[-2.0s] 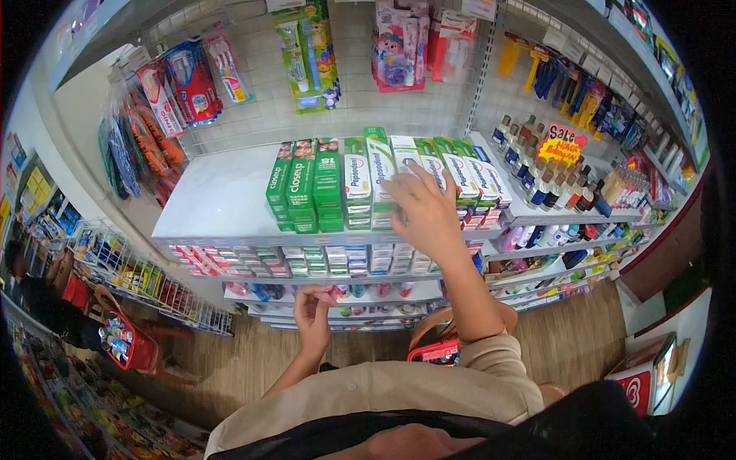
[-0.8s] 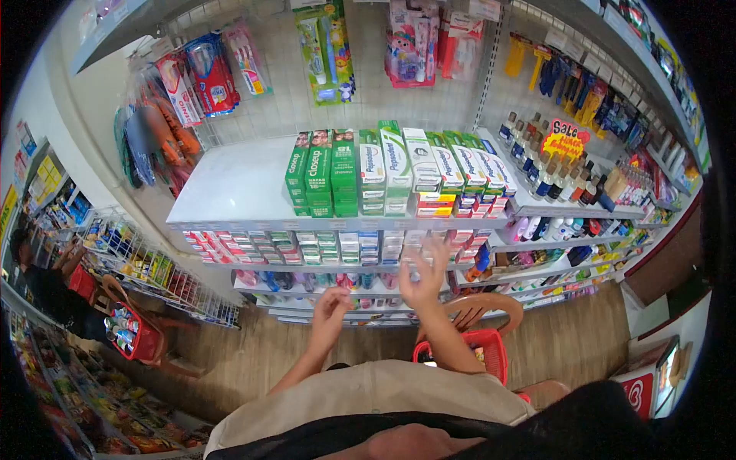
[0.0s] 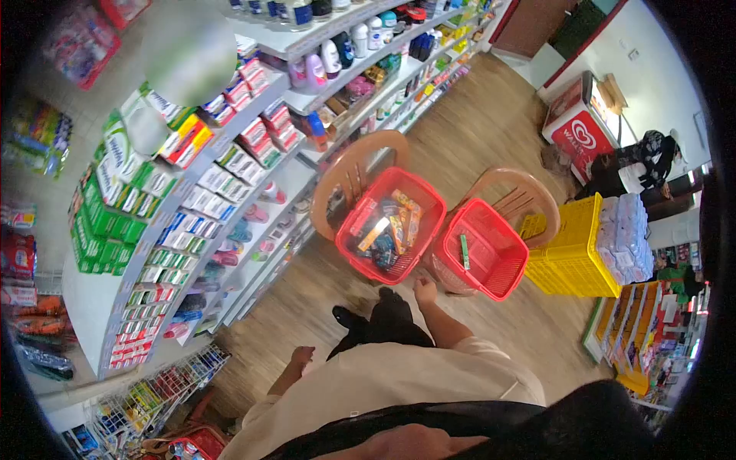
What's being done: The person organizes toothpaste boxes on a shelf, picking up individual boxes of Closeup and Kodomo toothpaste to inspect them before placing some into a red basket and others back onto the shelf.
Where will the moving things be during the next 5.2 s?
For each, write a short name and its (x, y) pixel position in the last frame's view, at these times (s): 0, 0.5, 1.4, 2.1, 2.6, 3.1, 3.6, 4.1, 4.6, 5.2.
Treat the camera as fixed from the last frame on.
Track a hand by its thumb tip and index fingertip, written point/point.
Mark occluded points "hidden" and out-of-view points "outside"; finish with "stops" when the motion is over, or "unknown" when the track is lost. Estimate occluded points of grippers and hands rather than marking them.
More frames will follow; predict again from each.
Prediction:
green Closeup toothpaste box: (465, 251) (465, 251) (469, 240) (464, 216) (398, 219) (337, 273) (267, 335) (214, 375) (214, 390) (204, 352)
orange Kodomo toothpaste box: (398, 235) (398, 235) (398, 235) (386, 239) (381, 249) (316, 294) (239, 326) (187, 370) (192, 377) (188, 394)
yellow-orange Kodomo toothpaste box with green end: hidden hidden (396, 230) (380, 250) (375, 256) (315, 315) (237, 353) (195, 395) (200, 401) (197, 418)
left hand: (318, 347)/(317, 349) (351, 290)/(348, 291) (411, 234)/(401, 241) (395, 255)/(389, 251) (405, 260)/(373, 253) (329, 309)/(328, 291) (244, 367)/(239, 331) (196, 408)/(184, 373) (197, 416)/(182, 380) (198, 431)/(175, 397)
right hand: (415, 277)/(416, 275) (459, 233)/(463, 227) (455, 254)/(460, 252) (450, 231)/(451, 230) (388, 245)/(384, 235) (336, 276)/(332, 274) (255, 324)/(247, 317) (247, 376)/(221, 356) (246, 386)/(219, 380) (234, 343)/(219, 327)

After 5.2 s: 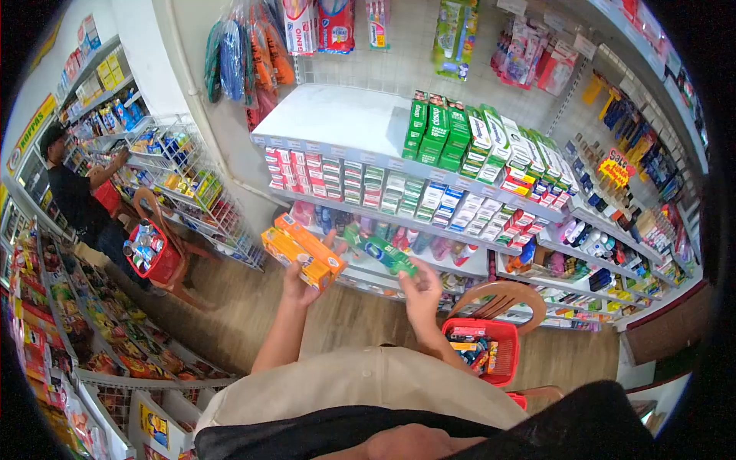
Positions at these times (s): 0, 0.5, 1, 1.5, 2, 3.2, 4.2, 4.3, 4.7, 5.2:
green Closeup toothpaste box: (381, 251) (409, 276) (415, 240) (392, 202) (383, 181) (408, 206) (424, 223) (426, 224) stops
orange Kodomo toothpaste box: (311, 243) (373, 280) (391, 245) (383, 200) (367, 167) (383, 131) (392, 124) stops
yellow-orange Kodomo toothpaste box with green end: (296, 256) (351, 283) (370, 251) (356, 212) (341, 177) (373, 129) (384, 121) stops
left hand: (294, 261)/(316, 230) (353, 293)/(386, 269) (384, 269)/(392, 240) (381, 218)/(382, 200) (367, 188)/(365, 162) (377, 116)/(371, 105) (388, 141)/(379, 118) stops
right hand: (402, 275)/(410, 258) (418, 248)/(421, 250) (418, 242)/(423, 223) (416, 248)/(415, 229) (394, 206)/(394, 183) (435, 210)/(444, 199) (449, 227)/(454, 216) (450, 225)/(457, 215) stops

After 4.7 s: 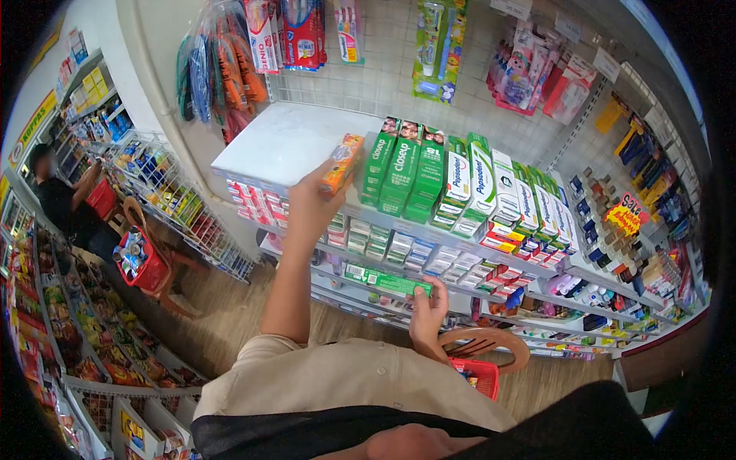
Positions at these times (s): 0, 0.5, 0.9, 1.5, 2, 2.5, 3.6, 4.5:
green Closeup toothpaste box: (388, 281) (392, 280) (391, 279) (373, 270) (387, 266) (357, 270) (584, 289) (590, 239)
orange Kodomo toothpaste box: (346, 168) (349, 171) (346, 171) (319, 245) (366, 273) (349, 299) (342, 288) (350, 298)
yellow-orange Kodomo toothpaste box with green end: (340, 162) (342, 164) (331, 166) (294, 241) (342, 273) (331, 301) (332, 290) (343, 301)
left hand: (344, 186)/(331, 158) (342, 188)/(333, 158) (334, 189)/(321, 162) (294, 276)/(281, 254) (329, 300)/(321, 276) (326, 298)/(346, 283) (325, 273)/(346, 271) (339, 284)/(356, 284)
right hand: (417, 287)/(424, 276) (420, 286)/(427, 276) (421, 284)/(427, 275) (345, 289)/(349, 275) (355, 281)/(358, 261) (350, 288)/(355, 272) (562, 323)/(575, 315) (586, 257)/(598, 256)

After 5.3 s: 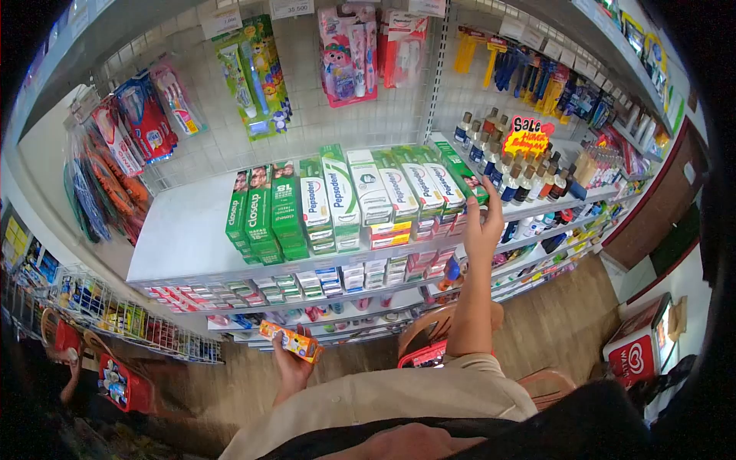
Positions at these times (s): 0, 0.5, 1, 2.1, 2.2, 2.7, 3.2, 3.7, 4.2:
green Closeup toothpaste box: (461, 171) (475, 163) (514, 258) (501, 268) (507, 236) (458, 167) (461, 173) stops
orange Kodomo toothpaste box: (293, 338) (289, 335) (297, 337) (314, 334) (313, 336) (300, 344) (310, 339) (311, 338) (316, 337)
yellow-orange Kodomo toothpaste box with green end: (289, 342) (285, 339) (293, 341) (308, 338) (307, 340) (295, 347) (304, 342) (306, 341) (310, 341)
left hand: (278, 331)/(293, 323) (273, 328)/(290, 320) (283, 329)/(301, 323) (298, 328)/(316, 321) (297, 329)/(313, 324) (287, 335)/(302, 329) (296, 330)/(309, 327) stops
right hand: (471, 195)/(484, 177) (500, 186)/(510, 174) (544, 240)/(540, 238) (490, 266)/(502, 237) (495, 231)/(506, 210) (451, 158)/(458, 146) (468, 198)/(483, 185) stops

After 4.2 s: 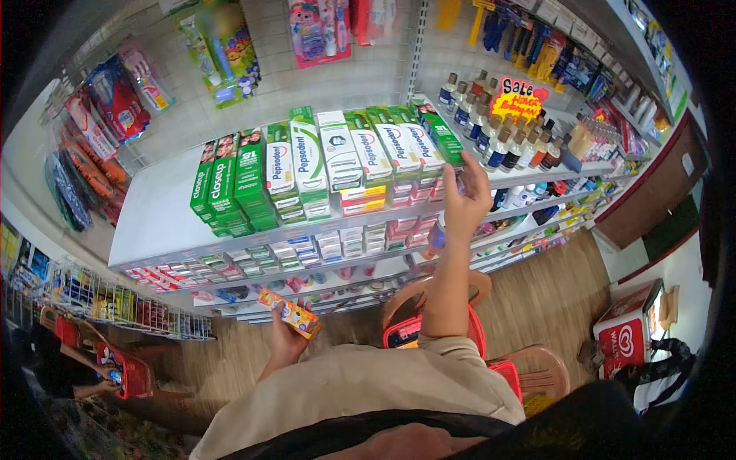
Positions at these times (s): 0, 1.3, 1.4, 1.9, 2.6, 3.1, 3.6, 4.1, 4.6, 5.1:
orange Kodomo toothpaste box: (294, 310) (175, 329) (186, 320) (158, 322) (128, 341) (104, 331) (77, 317) (90, 274) (102, 255) (103, 257)
yellow-orange Kodomo toothpaste box with green end: (289, 314) (230, 322) (218, 323) (197, 329) (199, 344) (184, 335) (189, 328) stops
left hand: (278, 300)/(292, 297) (212, 314)/(216, 301) (203, 317)/(224, 298) (206, 337)/(201, 301) (205, 343)/(205, 323) (192, 328)/(185, 312) (195, 321)/(190, 306) (203, 324)/(199, 312) stops
right hand: (447, 165)/(462, 150) (264, 318)/(255, 288) (271, 305)/(268, 276) (256, 288)/(263, 245) (210, 300)/(211, 261) (205, 341)/(188, 325) (189, 299)/(182, 281) (179, 250)/(175, 243) (186, 240)/(184, 235) (189, 240)/(190, 236)

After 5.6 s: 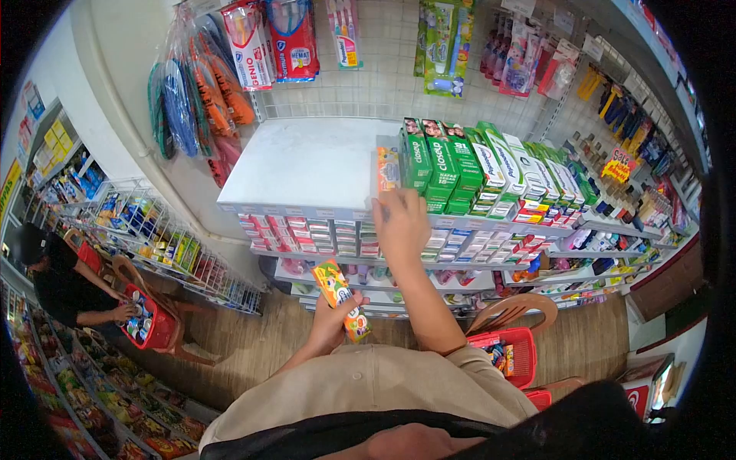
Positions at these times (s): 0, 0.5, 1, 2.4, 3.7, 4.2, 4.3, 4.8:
orange Kodomo toothpaste box: (389, 175) (388, 177) (397, 193) stops
yellow-orange Kodomo toothpaste box with green end: (340, 299) (339, 297) (331, 291) (388, 171) stops
left hand: (358, 293)/(347, 279) (356, 291)/(346, 278) (305, 272)/(332, 269) (370, 218)/(362, 193) (377, 201)/(374, 189) stops
right hand: (380, 202)/(385, 198) (377, 201)/(385, 198) (359, 262)/(364, 242) (378, 206)/(401, 192) (401, 205)/(403, 198) stops

